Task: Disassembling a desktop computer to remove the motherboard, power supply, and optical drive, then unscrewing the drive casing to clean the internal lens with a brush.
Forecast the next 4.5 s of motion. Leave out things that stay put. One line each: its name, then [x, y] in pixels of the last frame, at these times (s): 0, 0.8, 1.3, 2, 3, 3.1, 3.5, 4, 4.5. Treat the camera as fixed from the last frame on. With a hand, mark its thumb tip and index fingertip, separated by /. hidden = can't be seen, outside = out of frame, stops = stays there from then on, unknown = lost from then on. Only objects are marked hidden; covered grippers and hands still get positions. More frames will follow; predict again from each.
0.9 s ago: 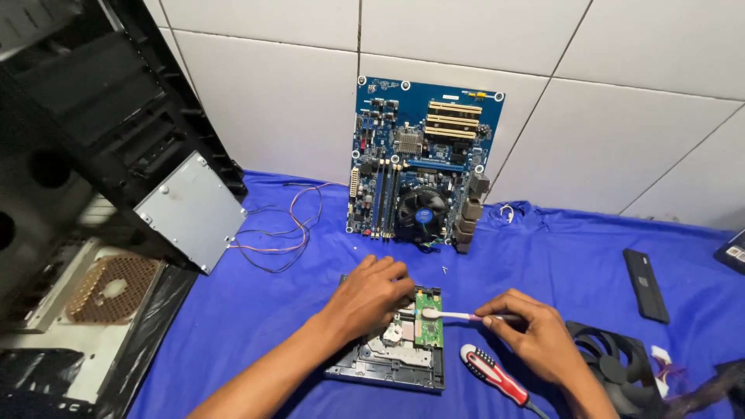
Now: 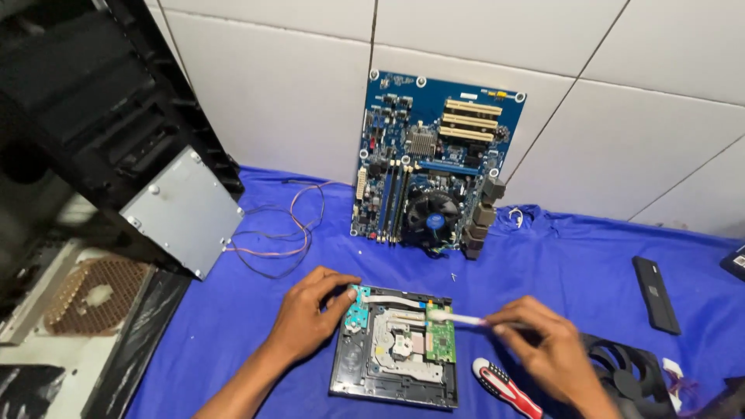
white and pink toothbrush: [471, 320] [473, 303] [371, 349] [372, 336] [374, 332] [368, 352] [368, 352] [477, 321] [481, 327]
right hand: [495, 334]/[484, 329] [497, 317]/[485, 306] [383, 380]/[378, 360] [365, 379]/[369, 358] [376, 374]/[380, 359] [373, 388]/[373, 371] [373, 385]/[380, 372] [502, 327]/[490, 321] [490, 304]/[505, 319]

